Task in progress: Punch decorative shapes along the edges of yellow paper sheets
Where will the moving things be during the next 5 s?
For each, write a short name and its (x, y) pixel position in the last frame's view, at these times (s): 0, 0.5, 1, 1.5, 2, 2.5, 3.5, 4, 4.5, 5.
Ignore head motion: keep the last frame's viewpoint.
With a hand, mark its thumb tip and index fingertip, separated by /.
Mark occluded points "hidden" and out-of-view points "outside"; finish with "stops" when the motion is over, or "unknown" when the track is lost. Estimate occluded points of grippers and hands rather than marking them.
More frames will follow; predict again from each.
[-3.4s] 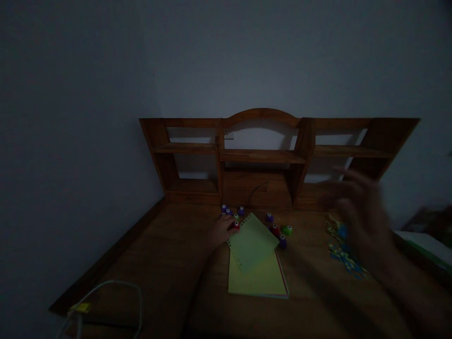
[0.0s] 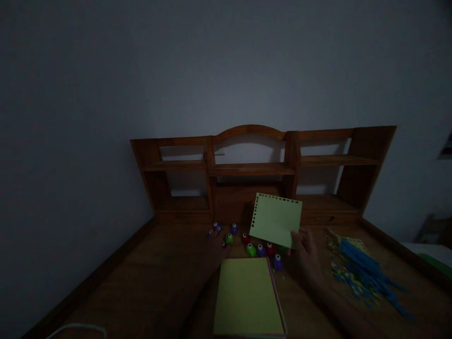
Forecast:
yellow paper sheet with punched edges: (275, 219) (273, 221) (273, 222) (268, 226) (267, 228) (266, 228) (267, 227) (266, 228) (265, 230) (266, 235)
green craft punch: (229, 239) (229, 231) (231, 229) (235, 233) (239, 237) (240, 240) (242, 243) (241, 244) (241, 248) (242, 248)
left hand: (229, 242)/(228, 236) (230, 236)/(229, 229) (235, 233)/(234, 223) (234, 233)/(237, 227) (240, 239)/(242, 235) (241, 242)/(243, 239) (243, 244)/(242, 241) (238, 237)/(242, 240) (242, 243)/(243, 246) (244, 247)/(244, 248)
right hand: (295, 234)/(294, 232) (294, 234)/(293, 232) (293, 235)/(293, 232) (288, 237)/(289, 238) (288, 237)/(290, 241) (288, 238)/(289, 241) (289, 237)/(290, 239) (286, 237)/(283, 234) (285, 238)/(282, 234) (273, 249)/(273, 257)

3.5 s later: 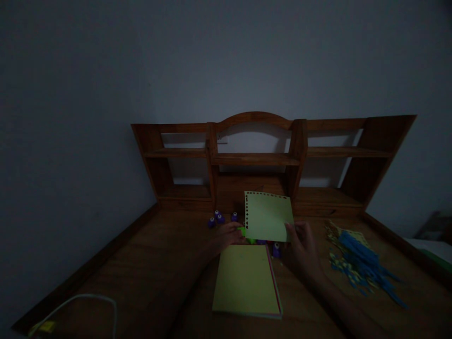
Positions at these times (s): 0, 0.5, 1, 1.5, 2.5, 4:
left hand: (243, 232)/(242, 228) (239, 225)/(243, 228) (242, 231)/(243, 234) (244, 234)/(244, 235) (249, 243)/(250, 238) (240, 225)/(242, 226)
right hand: (290, 227)/(291, 229) (286, 226)/(283, 224) (285, 228)/(283, 224) (273, 237)/(272, 245) (275, 235)/(275, 247) (277, 233)/(275, 239)

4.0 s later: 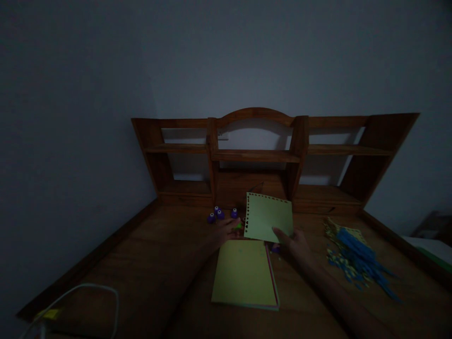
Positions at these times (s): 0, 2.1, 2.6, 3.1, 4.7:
yellow paper sheet with punched edges: (268, 218) hidden (287, 208) (284, 208) (276, 211)
purple craft punch: hidden (260, 234) (260, 234) (260, 234) (238, 216)
left hand: (239, 220)/(242, 222) (242, 232)/(243, 226) (241, 227)/(244, 220) (266, 239)/(266, 232) (239, 223)/(243, 214)

